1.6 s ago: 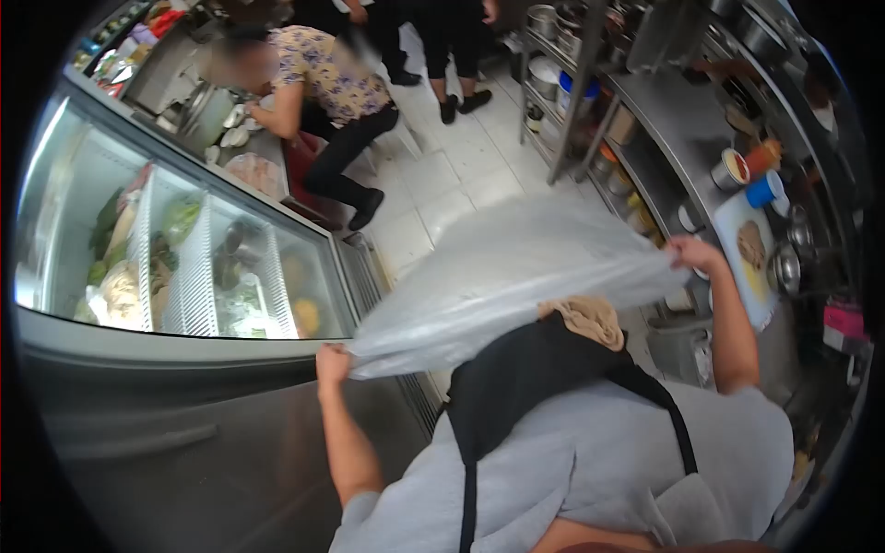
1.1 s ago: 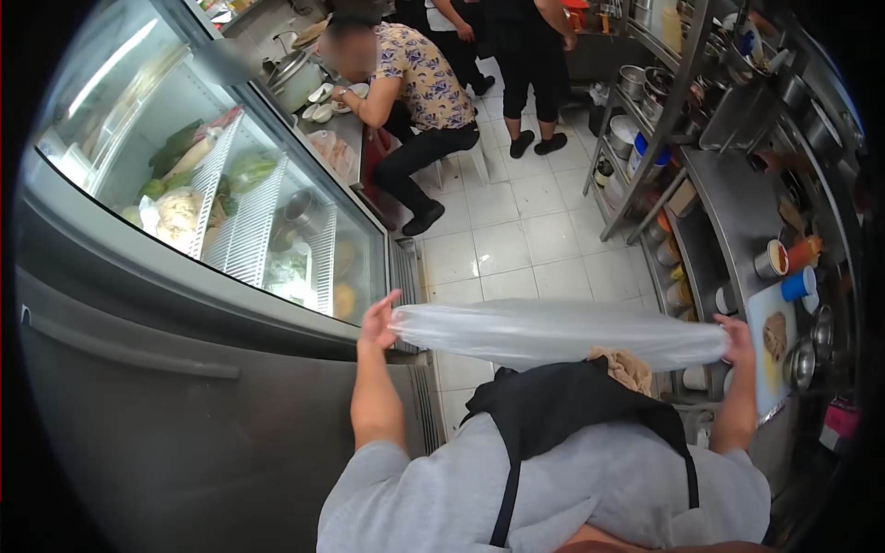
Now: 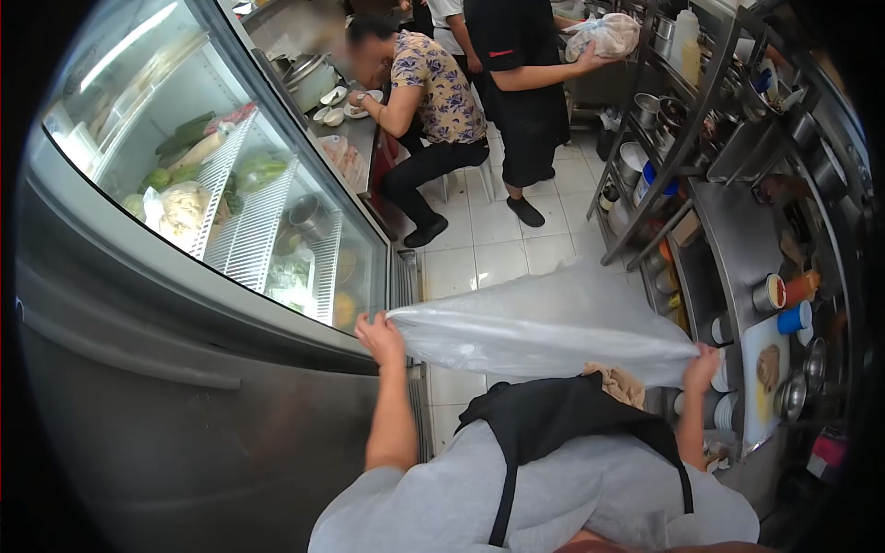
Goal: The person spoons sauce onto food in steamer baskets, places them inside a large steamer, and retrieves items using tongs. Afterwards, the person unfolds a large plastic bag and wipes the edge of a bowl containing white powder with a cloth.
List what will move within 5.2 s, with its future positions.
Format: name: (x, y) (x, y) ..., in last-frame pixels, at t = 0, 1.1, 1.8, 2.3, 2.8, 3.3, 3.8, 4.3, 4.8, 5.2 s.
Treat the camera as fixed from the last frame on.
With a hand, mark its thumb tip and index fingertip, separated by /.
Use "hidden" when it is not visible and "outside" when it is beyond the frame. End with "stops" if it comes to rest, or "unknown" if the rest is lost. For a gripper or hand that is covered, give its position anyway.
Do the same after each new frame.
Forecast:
large translucent plastic bag: (542, 326) (566, 348) (663, 399) (758, 404) (779, 417) (759, 321) (746, 213) (758, 206) (739, 229) (742, 238)
left hand: (404, 322)/(401, 313) (439, 309)/(450, 311) (584, 334)/(592, 343) (681, 293)/(682, 279) (719, 242)/(723, 224) (645, 151)/(647, 156) (643, 142)/(638, 142) (743, 209)/(745, 201) (740, 221)/(737, 210) (742, 206)/(741, 200)
right hand: (700, 361)/(699, 347) (689, 370)/(679, 364) (730, 458)/(728, 453) (742, 521)/(752, 515) (764, 528)/(774, 518) (795, 417)/(792, 401) (789, 245)/(786, 244) (783, 219)/(784, 212) (784, 231)/(791, 219) (751, 219)/(754, 216)

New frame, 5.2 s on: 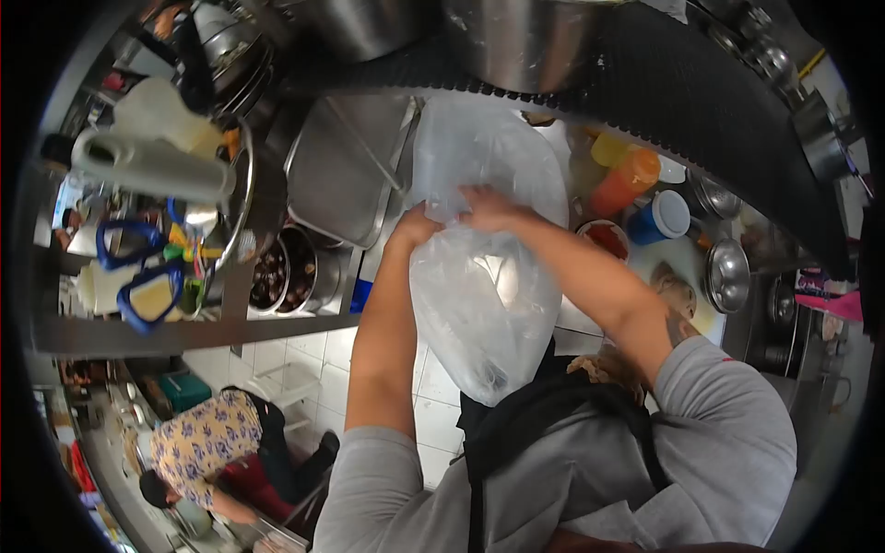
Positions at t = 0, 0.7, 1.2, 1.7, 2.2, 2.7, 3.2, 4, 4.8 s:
large translucent plastic bag: (487, 249) (473, 230) (487, 220) (473, 221) (468, 207) (481, 207) (469, 205) (485, 206) (508, 185)
steel bowl of white powder: (523, 36) (523, 36) (523, 36) (523, 36) (523, 36) (523, 36) (523, 36) (523, 36) outside
left hand: (440, 212)/(429, 197) (482, 143)/(478, 134) (450, 97)/(440, 88) (470, 188)/(438, 166) (452, 173)/(433, 160) (442, 165)/(438, 155) (473, 187)/(459, 160) (449, 163)/(433, 147) (415, 7)/(433, 31)
right hand: (469, 211)/(466, 187) (527, 162)/(530, 159) (559, 127)/(564, 115) (495, 118)/(495, 103) (485, 107)/(485, 92) (525, 161)/(526, 158) (485, 120)/(486, 106) (516, 215)/(522, 199) (658, 318)/(668, 293)

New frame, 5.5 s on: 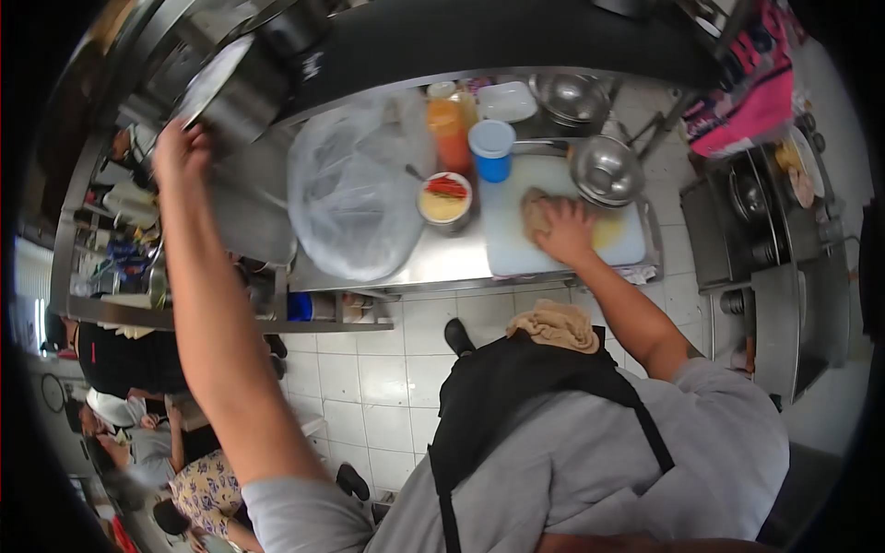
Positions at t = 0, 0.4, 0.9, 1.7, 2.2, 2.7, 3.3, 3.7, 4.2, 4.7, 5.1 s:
steel bowl of white powder: (232, 91) (313, 227) (572, 244) (587, 235) (631, 252) (635, 250) (640, 241) (643, 246) (643, 243) (646, 243) (663, 242)
brown wiping cloth: (546, 216) (576, 259) (671, 353) (705, 346) (638, 288) (654, 244) (658, 270) (652, 267) (653, 252) (657, 241) (670, 287)
left hand: (185, 118)/(187, 118) (246, 256)/(244, 261) (546, 260)/(543, 267) (560, 256)/(559, 262) (610, 275)/(611, 280) (611, 268)/(610, 270) (618, 263)/(617, 265) (625, 268)/(623, 265) (614, 261)/(615, 258) (607, 255)/(608, 254) (605, 255)/(603, 261)
right hand: (544, 230)/(548, 202) (594, 266)/(593, 248) (677, 351)/(674, 341) (709, 344)/(706, 332) (660, 273)/(653, 272) (657, 234)/(661, 228) (664, 257)/(667, 250) (659, 257)/(667, 248) (656, 241)/(656, 238) (659, 236)/(658, 232) (673, 286)/(673, 280)

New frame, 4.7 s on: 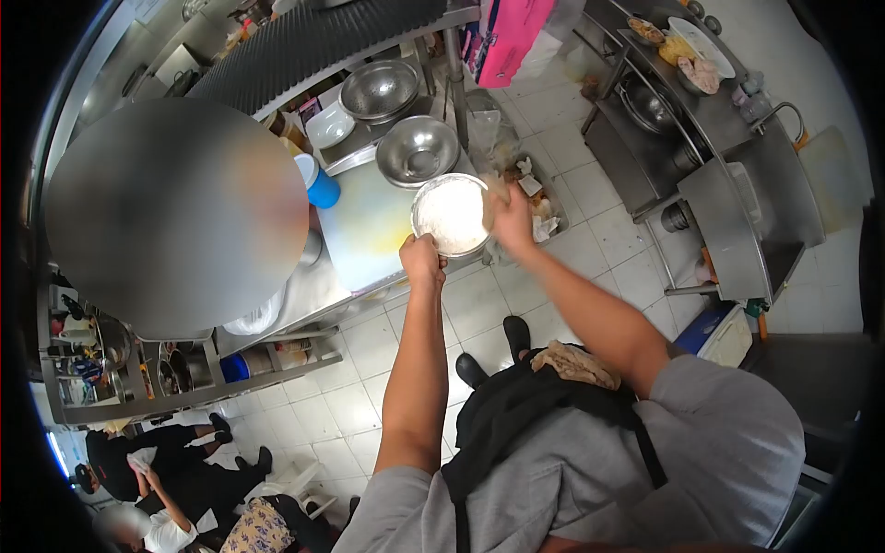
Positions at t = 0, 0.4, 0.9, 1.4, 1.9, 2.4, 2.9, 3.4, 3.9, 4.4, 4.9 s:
steel bowl of white powder: (452, 216) (472, 207) (475, 205) (453, 207) (430, 226) (435, 236) (434, 235) (433, 239) (429, 241) (408, 242) (405, 244)
brown wiping cloth: (494, 202) (527, 246) (579, 288) (606, 318) (516, 219) (491, 199) (483, 220) (422, 199) (482, 261) (452, 215) (464, 234)
left hand: (431, 241)/(431, 239) (428, 242)/(428, 248) (564, 261)/(546, 238) (471, 169)/(477, 174) (401, 200)/(401, 199) (406, 205)/(406, 204) (407, 207)/(408, 204) (405, 206)/(407, 203) (391, 231)/(392, 235) (368, 220)/(371, 224) (367, 239)/(372, 246)
right hand: (490, 196)/(494, 192) (527, 244)/(532, 236) (586, 282)/(583, 277) (598, 303)/(603, 301) (519, 205)/(508, 201) (462, 190)/(459, 188) (468, 194)/(462, 189) (420, 201)/(423, 193) (468, 226)/(475, 226) (414, 202)/(419, 198) (430, 209)/(437, 208)

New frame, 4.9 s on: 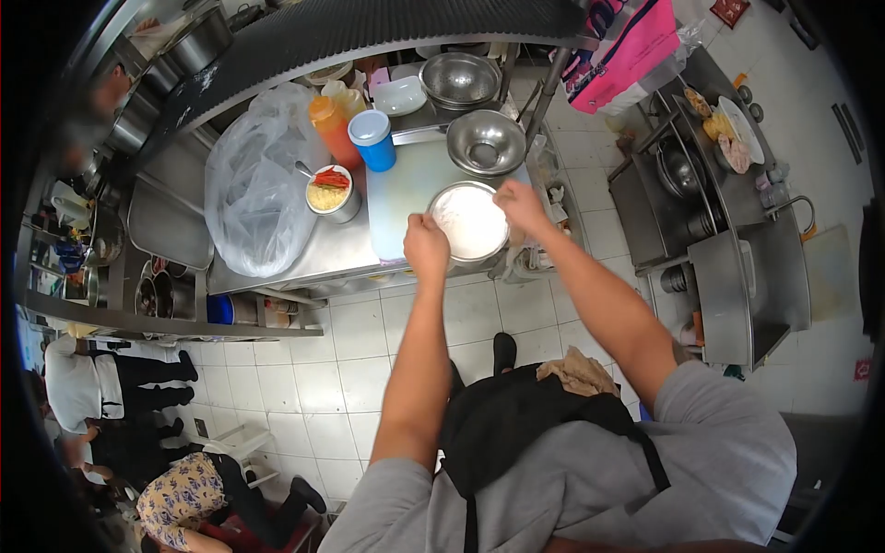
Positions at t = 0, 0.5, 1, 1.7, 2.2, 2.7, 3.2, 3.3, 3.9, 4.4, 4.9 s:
steel bowl of white powder: (467, 223) (460, 222) (453, 221) (453, 227) (458, 234) (450, 217) (452, 210) stops
brown wiping cloth: (517, 231) (506, 240) (497, 206) (494, 202) (509, 239) (499, 223) (478, 253) (481, 252) (471, 317) (356, 389) (451, 327)
left hand: (429, 208)/(429, 216) (428, 192)/(426, 197) (421, 189)/(418, 197) (423, 192)/(420, 200) (422, 212)/(419, 223) (411, 196)/(410, 205) (411, 202)/(412, 213) (410, 201)/(410, 214) (452, 320)/(475, 317) (357, 391)/(352, 386) (433, 333)/(429, 314)
right hand: (494, 199)/(498, 200) (489, 202)/(494, 203) (461, 186)/(462, 184) (457, 188)/(457, 184) (484, 204)/(490, 203) (473, 189)/(478, 189) (487, 215)/(492, 219) (489, 216)/(489, 221) (477, 288)/(462, 286) (467, 336)/(463, 321) (447, 319)/(432, 302)

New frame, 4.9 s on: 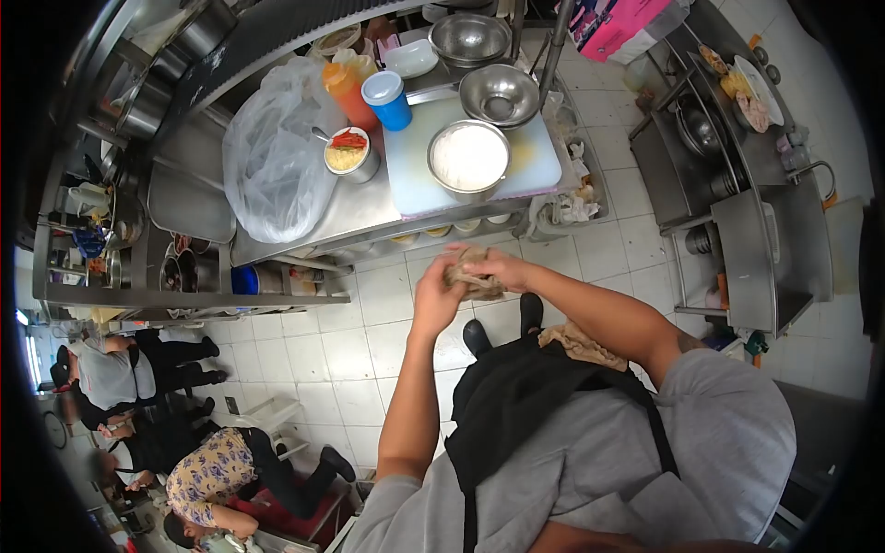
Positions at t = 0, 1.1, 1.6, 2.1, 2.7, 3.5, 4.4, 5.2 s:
steel bowl of white powder: (469, 159) (472, 158) (464, 157) (464, 157) (464, 157) (460, 164) (442, 152) (435, 160)
brown wiping cloth: (473, 274) (506, 186) (546, 226) (508, 264) (563, 253) (498, 159) (467, 189) (468, 192)
left hand: (455, 280)/(450, 262) (441, 128)/(437, 135) (430, 191)/(428, 199) (477, 257)/(479, 255) (556, 236)/(569, 241) (430, 135)/(426, 141) (401, 159)/(396, 159) (393, 164)/(396, 167)
right hand: (468, 265)/(453, 250) (508, 171)/(516, 164) (545, 216)/(553, 205) (543, 255)/(546, 257) (567, 249)/(560, 241) (503, 153)/(498, 150) (465, 190)/(476, 185) (473, 193)/(480, 190)

